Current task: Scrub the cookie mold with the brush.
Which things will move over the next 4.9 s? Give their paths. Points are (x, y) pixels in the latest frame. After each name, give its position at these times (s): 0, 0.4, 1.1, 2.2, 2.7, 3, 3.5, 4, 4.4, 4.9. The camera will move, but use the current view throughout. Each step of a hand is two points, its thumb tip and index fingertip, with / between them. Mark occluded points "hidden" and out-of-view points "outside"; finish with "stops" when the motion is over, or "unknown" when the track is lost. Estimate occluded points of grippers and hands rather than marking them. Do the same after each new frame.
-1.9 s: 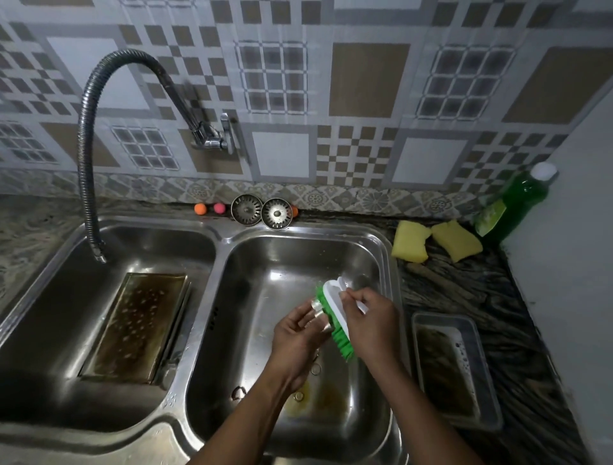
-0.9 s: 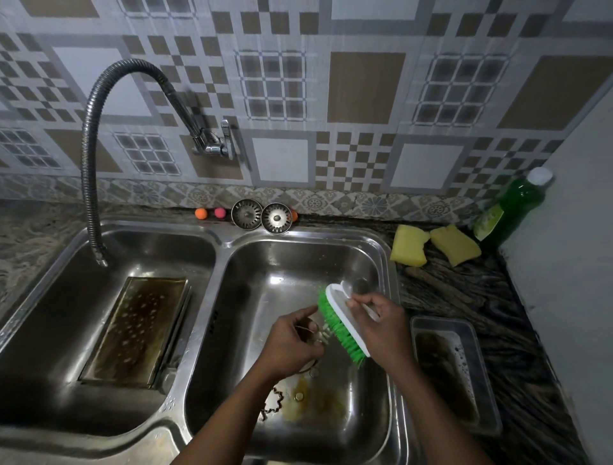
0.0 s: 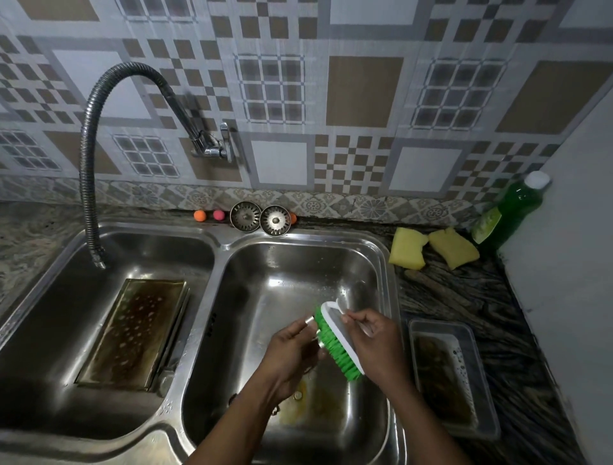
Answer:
green and white scrub brush: (339, 338) (334, 329) (321, 341) (345, 360) (435, 374) (455, 374) (321, 358) (272, 351) (291, 335) (279, 334)
small metal cookie mold: (314, 329) (317, 321) (185, 309) (171, 374) stops
small metal cookie mold: (269, 405) (269, 405) (269, 405) (249, 406) (274, 401) (296, 379) (300, 341) (265, 353) (269, 333) (267, 326)
left hand: (319, 326)/(328, 318) (322, 329)/(325, 310) (186, 314)/(180, 304) (252, 390)/(252, 370) (277, 396)/(279, 385) (307, 390)/(303, 386) (306, 353)/(313, 333) (264, 344)/(283, 343) (266, 351)/(279, 322) (267, 320)/(279, 317)
right hand: (345, 316)/(344, 313) (345, 306)/(343, 308) (328, 326)/(333, 321) (357, 357)/(366, 344) (440, 372)/(445, 356) (461, 368)/(461, 354) (332, 337)/(332, 335) (283, 338)/(284, 335) (307, 320)/(305, 322) (290, 318)/(288, 319)

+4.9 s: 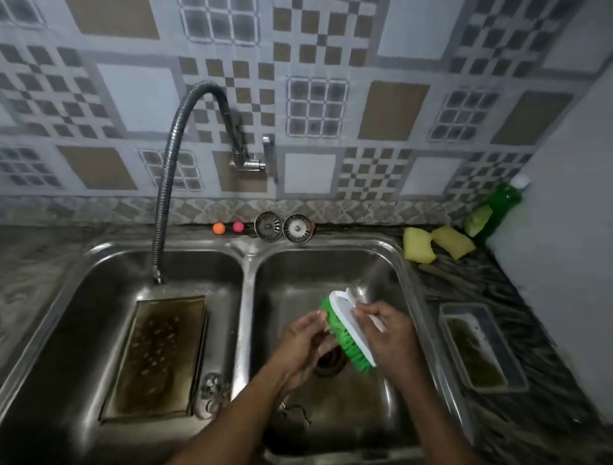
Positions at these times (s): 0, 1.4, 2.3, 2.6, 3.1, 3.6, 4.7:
green and white scrub brush: (349, 328) (331, 335) (470, 344) (490, 334) (359, 319) (352, 323) (346, 319)
small metal cookie mold: (325, 324) (209, 356) (210, 366) stops
small metal cookie mold: (294, 414) (294, 414) (315, 405) (330, 373) (337, 327) (333, 326) (317, 310)
left hand: (329, 318)/(338, 314) (218, 360)/(213, 353) (318, 405)/(315, 399) (335, 393)/(331, 373) (348, 338)/(353, 314) (342, 334)/(347, 316) (327, 310)/(332, 308)
right hand: (356, 312)/(355, 313) (338, 321)/(340, 319) (477, 342)/(477, 334) (499, 330)/(502, 322) (372, 302)/(372, 304) (362, 309)/(361, 304) (356, 313)/(357, 306)

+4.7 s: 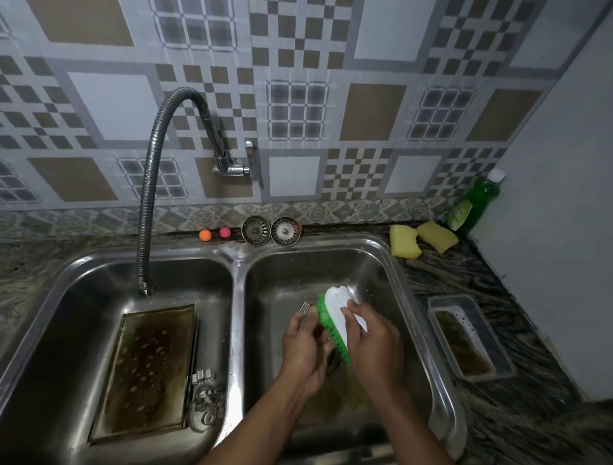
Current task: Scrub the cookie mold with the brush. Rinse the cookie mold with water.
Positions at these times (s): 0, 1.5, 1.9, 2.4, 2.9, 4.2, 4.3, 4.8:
green and white scrub brush: (336, 318) (344, 325) (345, 320) (347, 331) (342, 325) (359, 323) (378, 331) (475, 400)
small metal cookie mold: (307, 312) (324, 326) (328, 323) (325, 335) (315, 334) (198, 409) (197, 405) (206, 405)
left hand: (318, 311)/(323, 308) (321, 313)/(327, 309) (335, 313)/(336, 304) (318, 316)/(331, 318) (324, 347)/(331, 333) (210, 391)/(195, 405) (208, 391)/(192, 411) (209, 392)/(207, 403)
right hand: (346, 312)/(346, 304) (351, 309)/(349, 303) (360, 297)/(358, 299) (354, 312)/(352, 309) (351, 312)/(349, 304) (357, 322)/(360, 312) (379, 329)/(381, 317) (490, 422)/(497, 420)

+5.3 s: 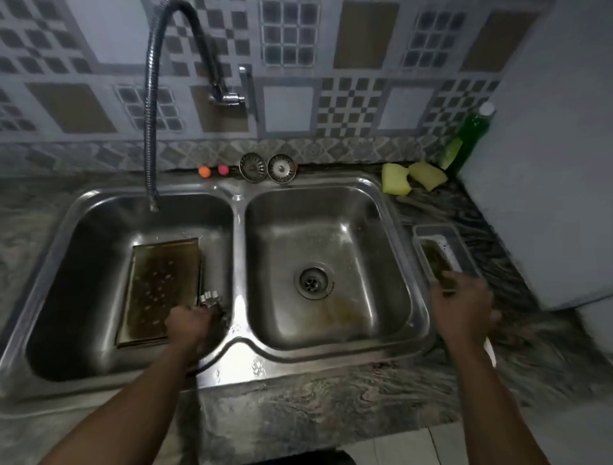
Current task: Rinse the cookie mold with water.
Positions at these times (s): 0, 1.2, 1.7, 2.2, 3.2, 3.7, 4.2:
small metal cookie mold: (212, 313) (169, 255) (166, 235) (159, 239) (174, 240) (161, 233) (165, 237)
chrome faucet lever: (245, 87) (228, 80) (216, 97) stops
left hand: (209, 308)/(202, 323) (176, 267)/(177, 257) (169, 249)/(171, 234) (146, 226)/(151, 221) (168, 231)/(182, 232) (152, 227)/(166, 231) (163, 231)/(173, 225)
right hand: (433, 280)/(440, 281) (230, 69)/(237, 86) (161, 228)/(164, 231) (167, 229)/(158, 231) (181, 225)/(165, 236) (158, 223)/(150, 231) (159, 225)/(153, 229)

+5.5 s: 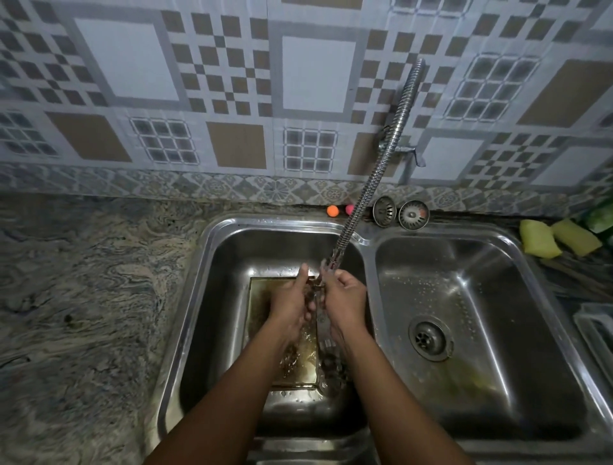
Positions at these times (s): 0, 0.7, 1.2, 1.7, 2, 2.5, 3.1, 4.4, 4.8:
small metal cookie mold: (317, 290) (321, 296) (322, 293) (317, 290) (318, 279) (341, 287) (321, 290) (432, 381) (418, 388)
left hand: (311, 269)/(321, 286) (313, 300)/(322, 296) (319, 293)/(327, 288) (321, 279)/(323, 282) (315, 272)/(317, 267) (336, 273)/(329, 279) (322, 284)/(328, 272) (420, 366)/(414, 355) (416, 369)/(412, 359)
right hand: (320, 271)/(317, 278) (320, 275)/(322, 279) (326, 272)/(324, 269) (324, 269)/(318, 270) (321, 272)/(318, 264) (347, 269)/(345, 266) (323, 269)/(322, 264) unknown

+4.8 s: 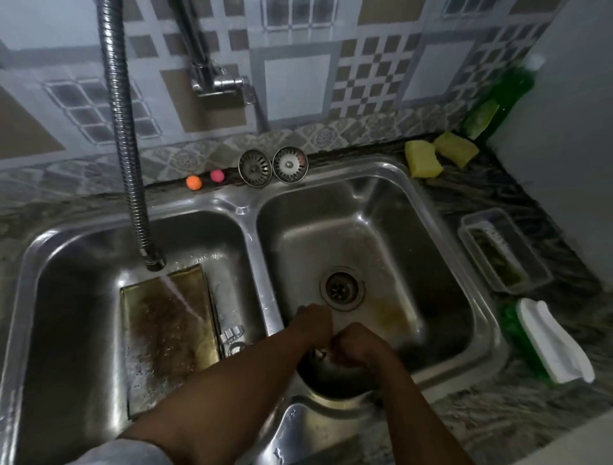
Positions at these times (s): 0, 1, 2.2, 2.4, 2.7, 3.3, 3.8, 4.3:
small metal cookie mold: (232, 336) (222, 341) (191, 270) (170, 272) (200, 266) (192, 267) (179, 275) (187, 272)
small metal cookie mold: (323, 352) (263, 364) (263, 364) (263, 364) (263, 364) (263, 364) (263, 364) hidden
left hand: (325, 329)/(322, 318) (189, 329)/(190, 319) (165, 262)/(176, 249) (145, 262)/(153, 251) (162, 254)/(187, 259) (170, 267)/(183, 261) (156, 276)/(175, 285) (143, 262)/(171, 272)
right hand: (334, 345)/(332, 344) (219, 355)/(225, 341) (171, 262)/(154, 274) (140, 279)/(123, 277) (191, 247)/(164, 275) (186, 257)/(173, 260) (175, 257)/(161, 283) (169, 258)/(161, 263)

